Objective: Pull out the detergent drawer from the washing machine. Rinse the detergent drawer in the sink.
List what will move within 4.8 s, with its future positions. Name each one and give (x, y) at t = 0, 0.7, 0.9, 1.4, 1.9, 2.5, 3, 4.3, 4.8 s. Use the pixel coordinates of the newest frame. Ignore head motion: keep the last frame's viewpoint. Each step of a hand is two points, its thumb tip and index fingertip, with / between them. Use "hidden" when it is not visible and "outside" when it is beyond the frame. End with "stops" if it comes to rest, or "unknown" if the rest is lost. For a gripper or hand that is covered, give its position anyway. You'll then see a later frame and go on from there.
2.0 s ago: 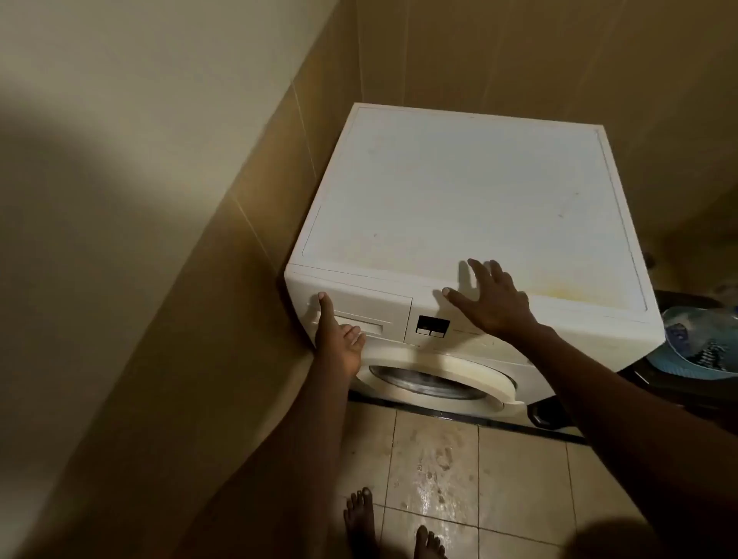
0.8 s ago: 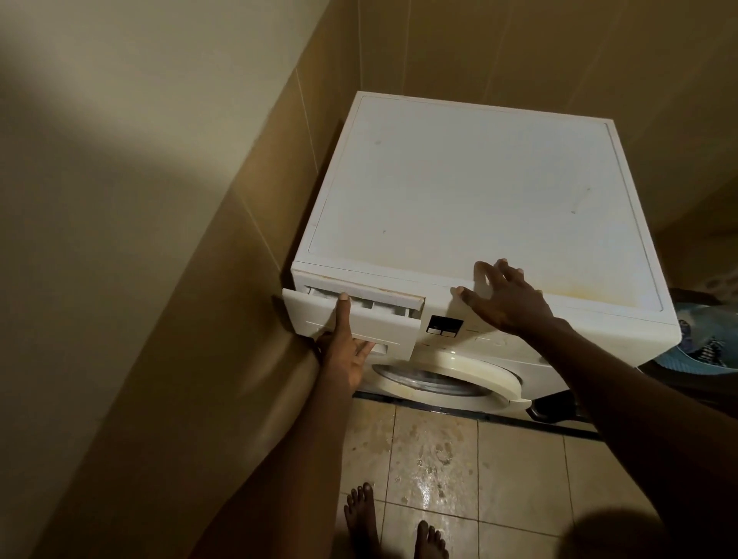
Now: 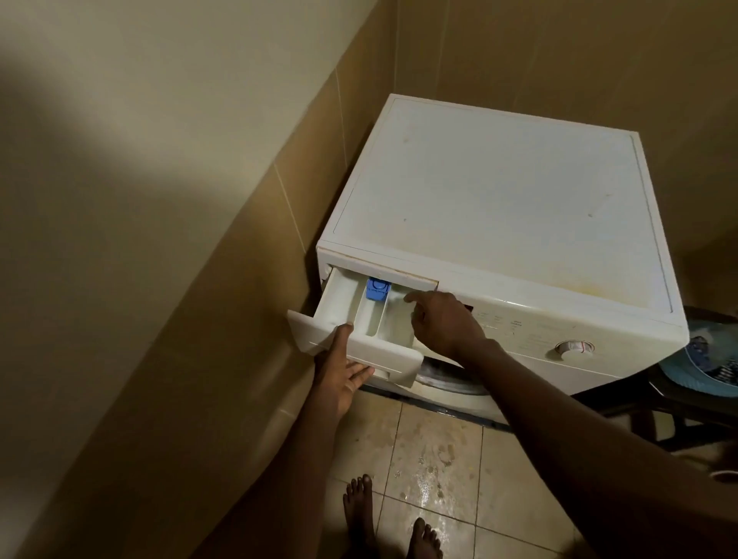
white detergent drawer with blue insert: (363, 320) (360, 325) (360, 327) (359, 327) (358, 339) (386, 381) (554, 443) hidden hidden
left hand: (356, 330)/(343, 342) (354, 345)/(345, 349) (354, 345)/(346, 349) (352, 343)/(345, 349) (349, 365)/(340, 370) (367, 410)/(354, 406) (520, 476)/(492, 441) unknown
right hand: (418, 312)/(403, 296) (391, 327)/(380, 286) (389, 329)/(379, 286) (390, 319)/(379, 283) (387, 341)/(375, 299) (446, 351)/(444, 319) (684, 449)/(717, 415) unknown

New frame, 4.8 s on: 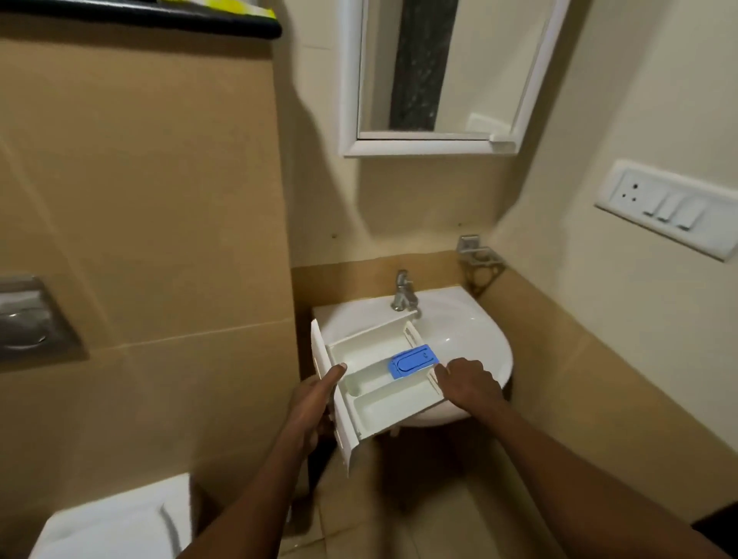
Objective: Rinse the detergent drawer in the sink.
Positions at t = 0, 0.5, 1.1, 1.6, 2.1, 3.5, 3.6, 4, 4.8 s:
white detergent drawer with blue insert: (376, 380) (430, 355) (435, 342) (425, 335) stops
left hand: (346, 369)/(344, 378) (398, 332)/(393, 348) (406, 322)/(399, 343) (400, 324)/(384, 336) (398, 327)/(388, 340) (395, 324)/(384, 323) stops
right hand: (438, 362)/(449, 379) (480, 329)/(490, 342) (442, 291)/(445, 290) (409, 287)/(413, 287) (412, 280)/(415, 285) (399, 336)/(393, 335) (402, 334)/(395, 337) (398, 337)/(397, 339) (417, 323)/(416, 329)

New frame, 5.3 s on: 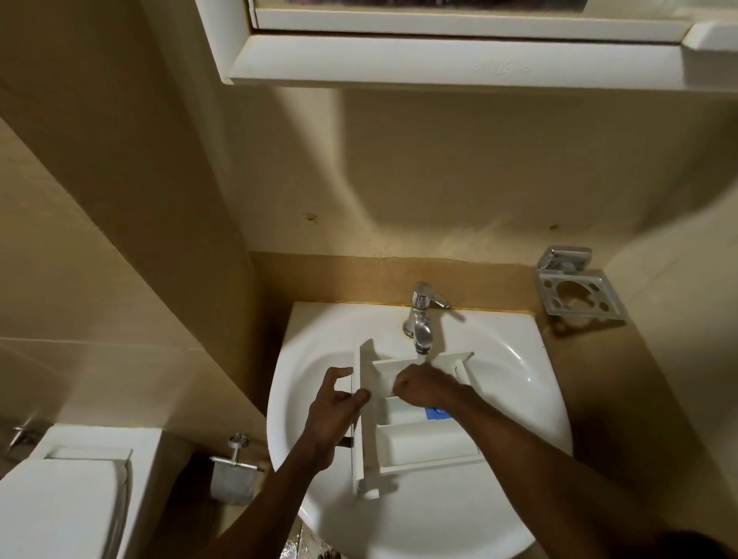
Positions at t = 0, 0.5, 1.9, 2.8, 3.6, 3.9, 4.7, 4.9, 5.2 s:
white detergent drawer with blue insert: (408, 418) (408, 421) (411, 421) (414, 415) (446, 429) (420, 437) (405, 440) (397, 433) (394, 422)
left hand: (367, 389)/(359, 373) (365, 390)/(360, 374) (368, 394)/(362, 378) (365, 395)/(355, 377) (370, 373)/(362, 389) (367, 362)/(363, 380) (373, 416)/(366, 402) (360, 408)/(357, 395) (353, 404)/(345, 391)
right hand: (405, 387)/(403, 392) (403, 386)/(396, 390) (391, 386)/(381, 382) (457, 361)/(466, 353) (475, 373)/(471, 356) (439, 374)/(429, 364) (421, 374)/(428, 372) (431, 368)/(434, 369) (423, 359)/(424, 346)

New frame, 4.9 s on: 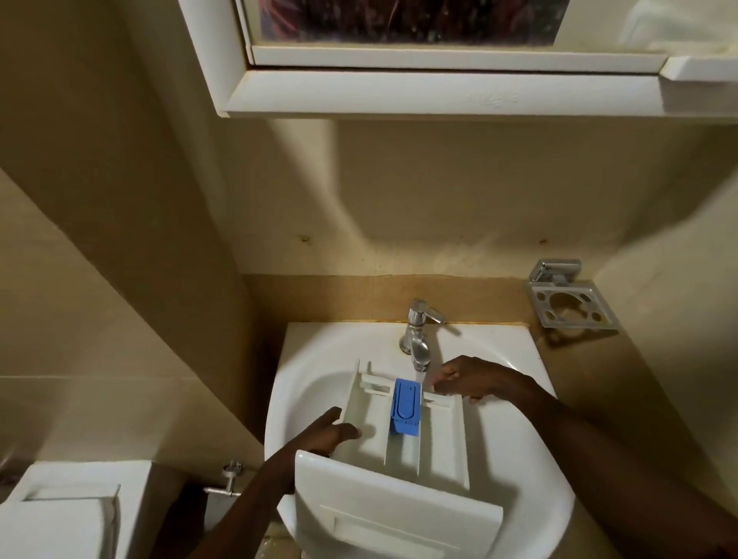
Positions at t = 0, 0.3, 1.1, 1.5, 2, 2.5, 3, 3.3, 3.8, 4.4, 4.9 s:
white detergent drawer with blue insert: (399, 455) (396, 443) (392, 425) (389, 425) (389, 422) (393, 422) (393, 422) (391, 426) (396, 427) (411, 430) (427, 429)
left hand: (361, 431)/(357, 417) (354, 427)/(345, 414) (355, 420)/(338, 399) (349, 417)/(332, 396) (348, 415)/(334, 394) (358, 413)/(340, 396) (350, 416)/(338, 397) (350, 418)/(337, 401) (355, 417)/(340, 402) (384, 422)/(362, 409) (395, 411)/(384, 418)
right hand: (430, 385)/(433, 386) (421, 376)/(422, 363) (421, 425)/(432, 413) (410, 426)/(420, 386) (423, 385)/(432, 398) (427, 423)/(412, 416) (422, 399)/(410, 378) (424, 423)/(402, 416) (434, 430)/(420, 428) (452, 412)/(455, 412) (468, 391)/(465, 375)

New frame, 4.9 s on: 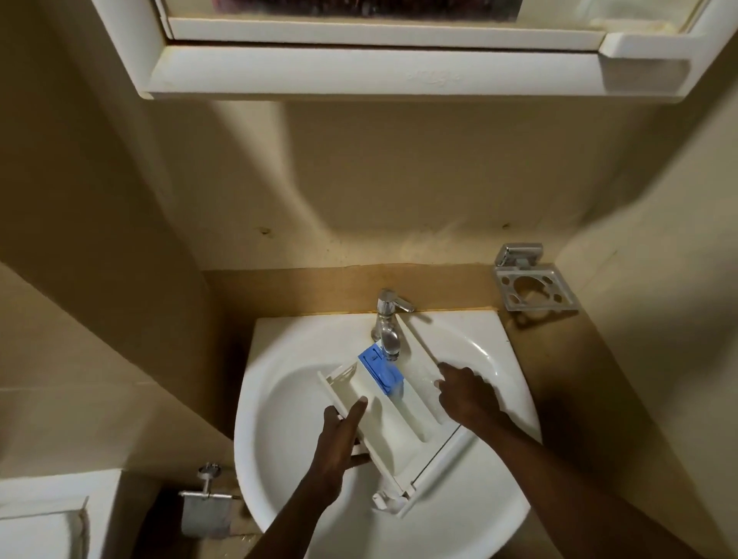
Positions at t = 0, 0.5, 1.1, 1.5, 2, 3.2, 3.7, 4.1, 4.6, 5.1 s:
left hand: (366, 402)/(357, 409) (360, 388)/(345, 390) (354, 384)/(338, 386) (347, 382)/(333, 384) (345, 384)/(332, 384) (364, 382)/(345, 404) (366, 380)/(346, 401) (366, 379)/(344, 400) (362, 381)/(342, 402) (350, 387)/(337, 404)
right hand: (439, 377)/(437, 362) (451, 388)/(434, 375) (405, 428)/(390, 426) (408, 421)/(390, 424) (422, 417)/(407, 418) (417, 411)/(412, 396) (438, 394)/(416, 396) (418, 405)/(409, 411) (413, 430)/(386, 413) (430, 432)/(416, 439)

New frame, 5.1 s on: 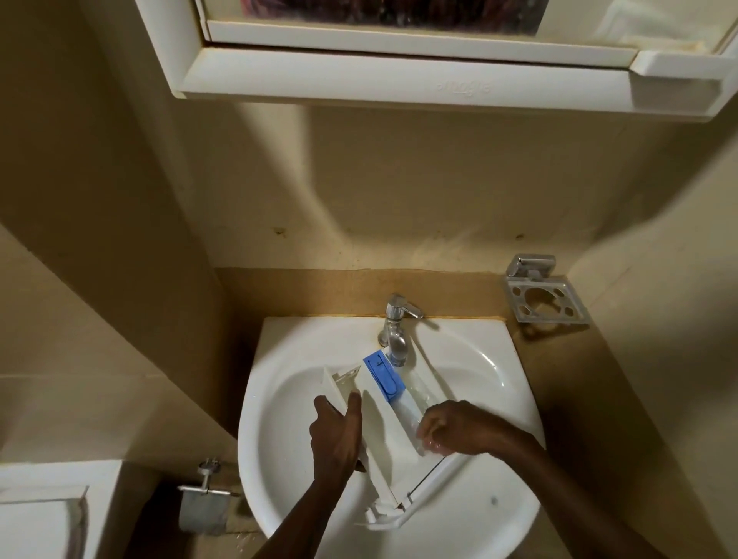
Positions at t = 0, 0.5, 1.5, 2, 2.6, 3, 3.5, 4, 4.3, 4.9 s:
white detergent drawer with blue insert: (399, 430) (394, 428) (430, 452) (381, 448) (371, 430) stops
left hand: (355, 391)/(341, 407) (348, 395)/(335, 403) (380, 409)/(362, 438) (350, 391)/(331, 409) (349, 395)/(334, 383) (350, 387)/(334, 380) (345, 390)/(335, 382) (338, 392)/(333, 391) stops
right hand: (433, 440)/(419, 446) (437, 412)/(441, 391) (472, 426)/(476, 417) (421, 400)/(419, 391) (413, 384)/(403, 365) (400, 441)/(397, 404) (414, 423)/(399, 413) (413, 420)/(396, 400) (403, 414)/(387, 401) (396, 332)/(396, 317)

